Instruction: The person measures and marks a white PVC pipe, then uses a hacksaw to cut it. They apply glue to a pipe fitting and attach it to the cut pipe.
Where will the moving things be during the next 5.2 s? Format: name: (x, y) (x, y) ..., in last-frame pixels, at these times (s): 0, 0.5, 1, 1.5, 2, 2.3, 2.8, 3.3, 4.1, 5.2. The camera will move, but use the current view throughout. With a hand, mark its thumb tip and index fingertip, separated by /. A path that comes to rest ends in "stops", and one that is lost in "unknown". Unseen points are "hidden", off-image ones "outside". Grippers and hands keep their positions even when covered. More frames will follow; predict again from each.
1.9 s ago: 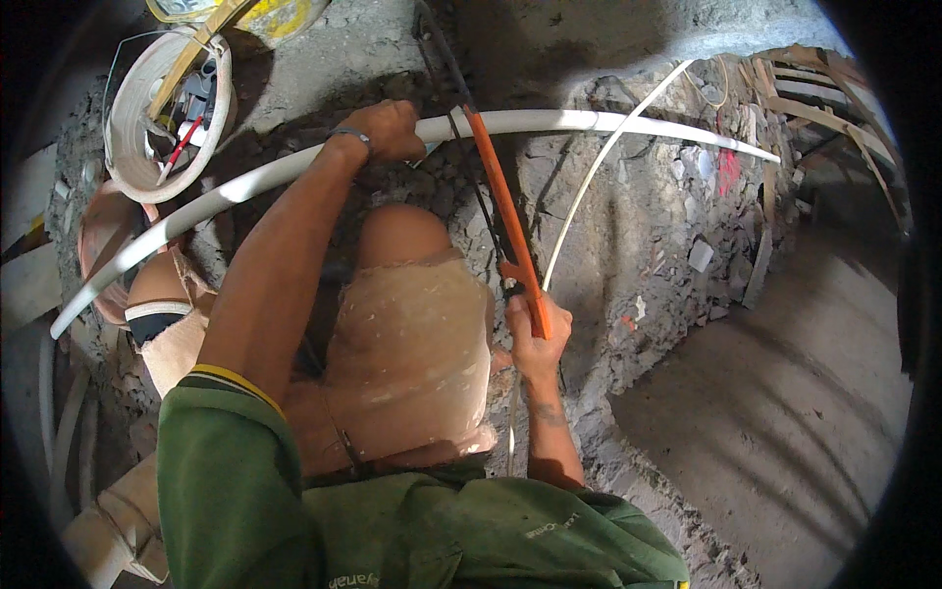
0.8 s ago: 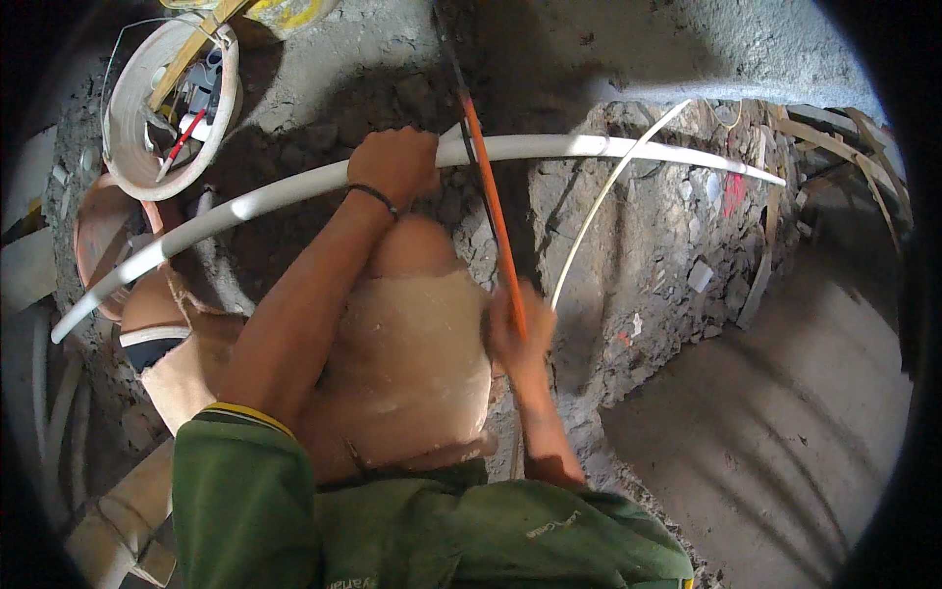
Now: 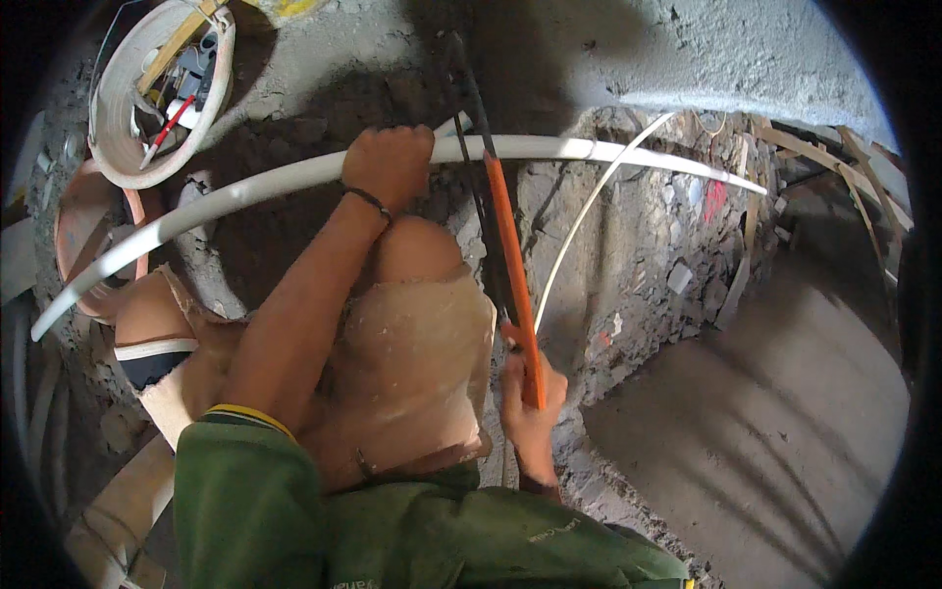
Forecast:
orange hacksaw: (500, 221) (531, 165) (521, 186) (500, 187) (498, 188) (515, 203) (502, 215) (495, 221) (484, 213) (650, 347)
white PVC pipe with blue print: (419, 152) (423, 153) (434, 155) (429, 149) (426, 152) (431, 170) (442, 164) (435, 151) (421, 151) (441, 147)
left hand: (415, 158)/(411, 151) (429, 164)/(421, 149) (423, 161)/(425, 147) (413, 164)/(406, 150) (425, 173)/(411, 154) (428, 191)/(429, 156) (425, 187)/(419, 160) (421, 172)/(411, 148) (414, 170)/(406, 152) (303, 223)/(284, 202)
right hand: (504, 342)/(506, 352) (525, 281)/(525, 278) (521, 303)/(519, 315) (515, 296)/(512, 298) (515, 297)/(515, 308) (524, 320)/(522, 330) (513, 343)/(511, 350) (507, 354)/(510, 356) (502, 329)/(507, 334) (622, 417)/(632, 421)

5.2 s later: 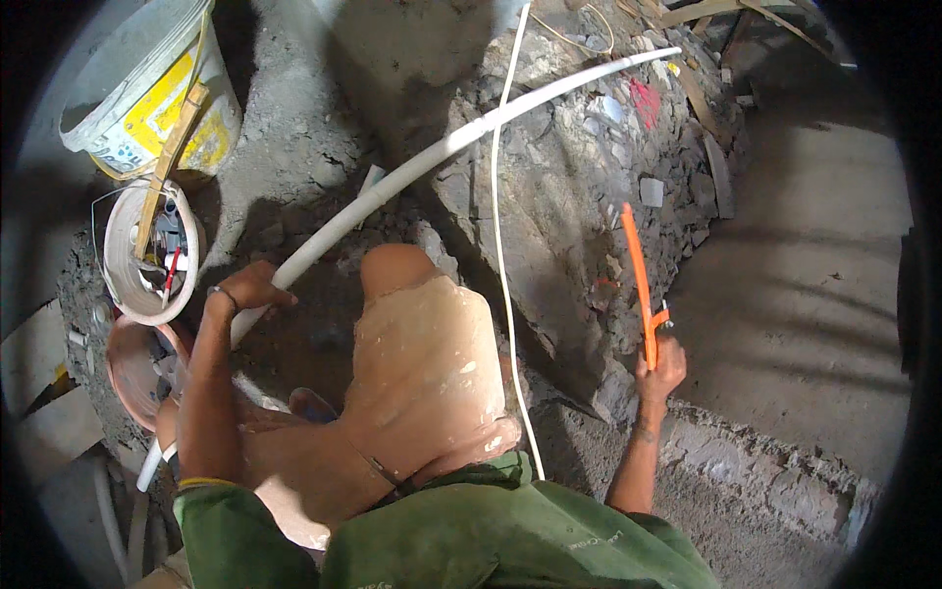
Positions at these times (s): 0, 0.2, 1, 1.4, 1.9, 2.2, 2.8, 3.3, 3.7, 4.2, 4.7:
orange hacksaw: (637, 265) (630, 273) (604, 264) stops
white PVC pipe with blue print: (371, 199) (351, 209) (264, 186) (114, 346) (145, 256) (148, 260) (218, 214) (215, 271) (197, 303) stops
piece of sandpaper: hidden hidden hidden hidden hidden hidden hidden (142, 274) (154, 279) (148, 269) (341, 169)
left hand: (291, 301)/(274, 293) (283, 291)/(266, 267) (172, 269)/(173, 251) (147, 293)/(146, 293) (141, 279)/(142, 247) (155, 282)/(162, 257) (233, 231)/(219, 208) (252, 268)/(248, 238) (153, 274)/(149, 269) (145, 254)/(133, 232) (278, 253)/(281, 198)
right hand: (643, 343)/(654, 341) (624, 335)/(635, 326) outside (250, 119)/(249, 97) (285, 186)/(294, 111) (280, 184)/(285, 152) (396, 157)/(388, 174) (333, 307)/(334, 307) (349, 322)/(342, 309) (377, 299)/(379, 296) (335, 183)/(345, 160)

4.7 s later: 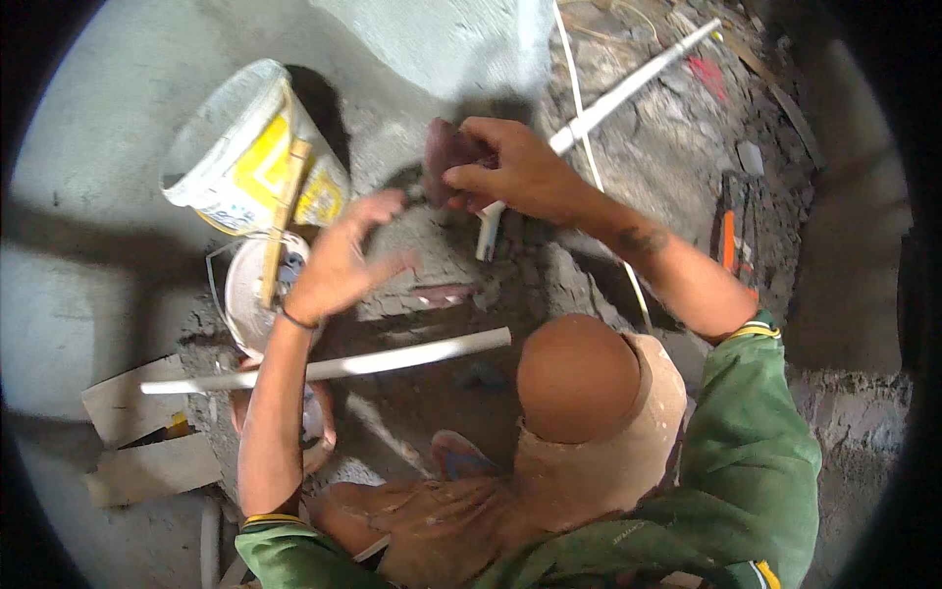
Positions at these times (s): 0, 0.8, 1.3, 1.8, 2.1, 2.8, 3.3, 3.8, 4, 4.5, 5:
white PVC pipe with blue print: (331, 368) (331, 414) (345, 327) (341, 329) (340, 325) (345, 326) (345, 335) (360, 341) (358, 343) (301, 323) (305, 315)
piece of sandpaper: (446, 162) (520, 315) (486, 240) (482, 261) (484, 259) (499, 273) (503, 286) (518, 292) (520, 301) (554, 192) (445, 256)
left hand: (401, 273)/(396, 223) (422, 446)/(431, 427) (387, 313)/(385, 295) (400, 309)/(397, 287) (399, 305)/(394, 283) (403, 309)/(408, 288) (419, 317)/(422, 297) (419, 331)/(445, 293) (403, 332)/(413, 309) (320, 308)/(320, 299) (336, 300)/(335, 293)
right hand: (445, 187)/(450, 171) (539, 314)/(510, 301) (527, 251)/(477, 231) (500, 274)/(482, 246) (505, 274)/(496, 253) (516, 294)/(511, 279) (528, 316)/(531, 298) (535, 318)/(535, 298) (517, 344)/(536, 336) (525, 217)/(492, 226) (418, 292)/(439, 291)

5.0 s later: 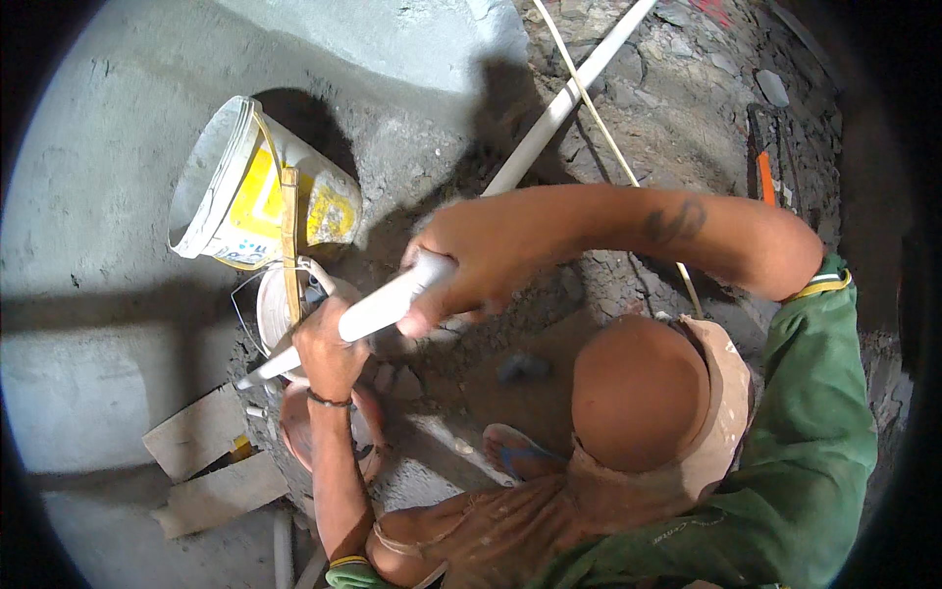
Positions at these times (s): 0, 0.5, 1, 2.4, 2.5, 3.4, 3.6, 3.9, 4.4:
white PVC pipe with blue print: (339, 328) (233, 339) (49, 355) (274, 286) (276, 285) (350, 333) (354, 305) (293, 328) (293, 318)
piece of sandpaper: (431, 272) (483, 268) (458, 220) (595, 108) (591, 123) (542, 123) (553, 230) (456, 208) (388, 178)
left hand: (355, 317)/(353, 311) (284, 316)/(248, 305) unknown
right hand: (409, 316)/(445, 300) (487, 297)/(471, 260) (459, 252)/(440, 207) (618, 164)/(575, 117) (614, 173)/(576, 129) (550, 141)/(520, 122) (574, 290)/(536, 250) (413, 268)/(432, 313) (346, 185)/(365, 143)

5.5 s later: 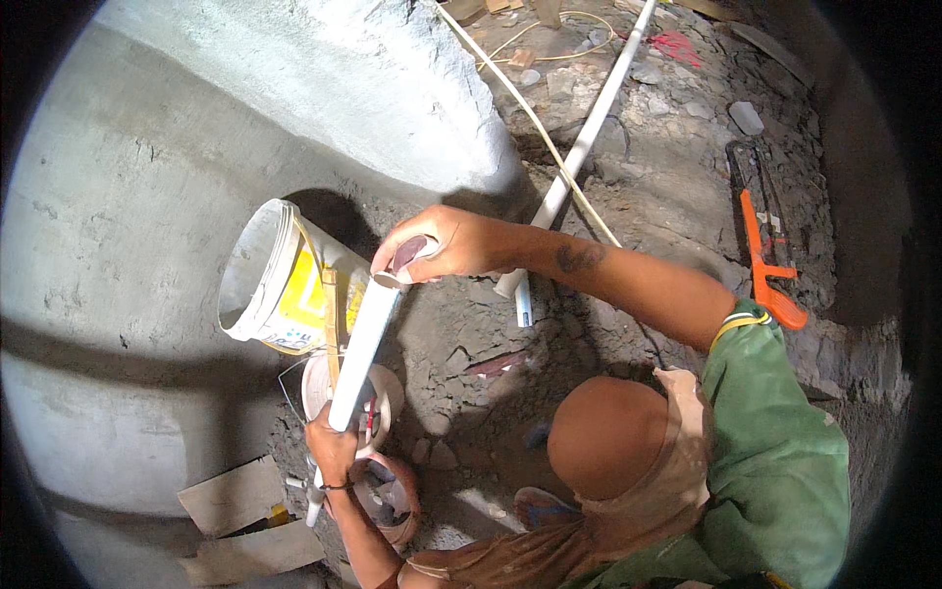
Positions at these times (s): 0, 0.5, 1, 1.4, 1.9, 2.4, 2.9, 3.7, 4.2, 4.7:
white PVC pipe with blue print: (346, 401) (361, 417) (368, 404) (372, 412) (363, 431) (322, 395) (219, 230) (216, 370) (428, 381) (387, 416)
piece of sandpaper: (411, 253) (440, 272) (455, 244) (411, 281) (502, 299) (559, 346) (523, 346) (369, 342) (393, 257) (522, 340)
left hand: (350, 419)/(346, 407) (365, 424)/(361, 412) (364, 415)/(359, 409) (365, 423)/(362, 415) (407, 401)/(406, 390) (399, 386)/(402, 382) (405, 401)/(401, 397) (253, 364)/(230, 329) (457, 390)/(439, 357) (408, 413)/(411, 398)
right hand: (403, 277)/(381, 272) (424, 318)/(417, 316) (446, 217)/(428, 230) (437, 297)/(421, 243) (538, 274)/(525, 265) (595, 340)/(591, 330) (164, 332)/(169, 311) (370, 271)/(368, 274) (466, 240)/(374, 212) (569, 337)/(555, 322)

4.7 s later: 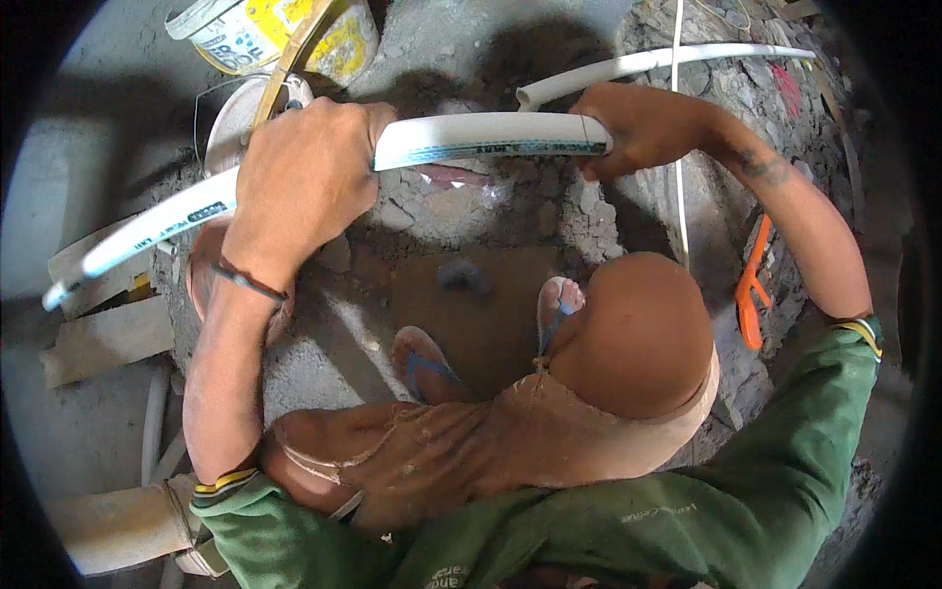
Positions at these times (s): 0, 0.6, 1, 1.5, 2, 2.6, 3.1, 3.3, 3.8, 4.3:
orange hacksaw: (758, 265) (758, 265) (758, 265) (758, 265) (758, 265) (758, 265) (802, 267) (784, 254) (773, 238) hidden
white PVC pipe with blue print: (324, 159) (158, 123) hidden (69, 111) (62, 134) (126, 78) (154, 56) (177, 16) (123, 41) (274, 24)
piece of sandpaper: (601, 138) (556, 139) (225, 170) (219, 223) (232, 198) hidden hidden hidden hidden hidden
left hand: (356, 165)/(371, 147) (184, 154)/(195, 136) (111, 55)/(106, 40) (95, 109)/(88, 98) (80, 135)/(65, 127) (138, 114)/(125, 76) (156, 83)/(154, 56) (177, 62)/(167, 31) (143, 68)/(124, 51) (289, 62)/(253, 50)
right hand: (598, 183)/(587, 159) (583, 170)/(544, 126) (300, 190)/(287, 133) (400, 216)/(383, 190) (302, 245)/(302, 234) (334, 158)/(336, 140) (749, 239)/(765, 238) (729, 228)/(750, 233) (754, 223)/(759, 223) unknown

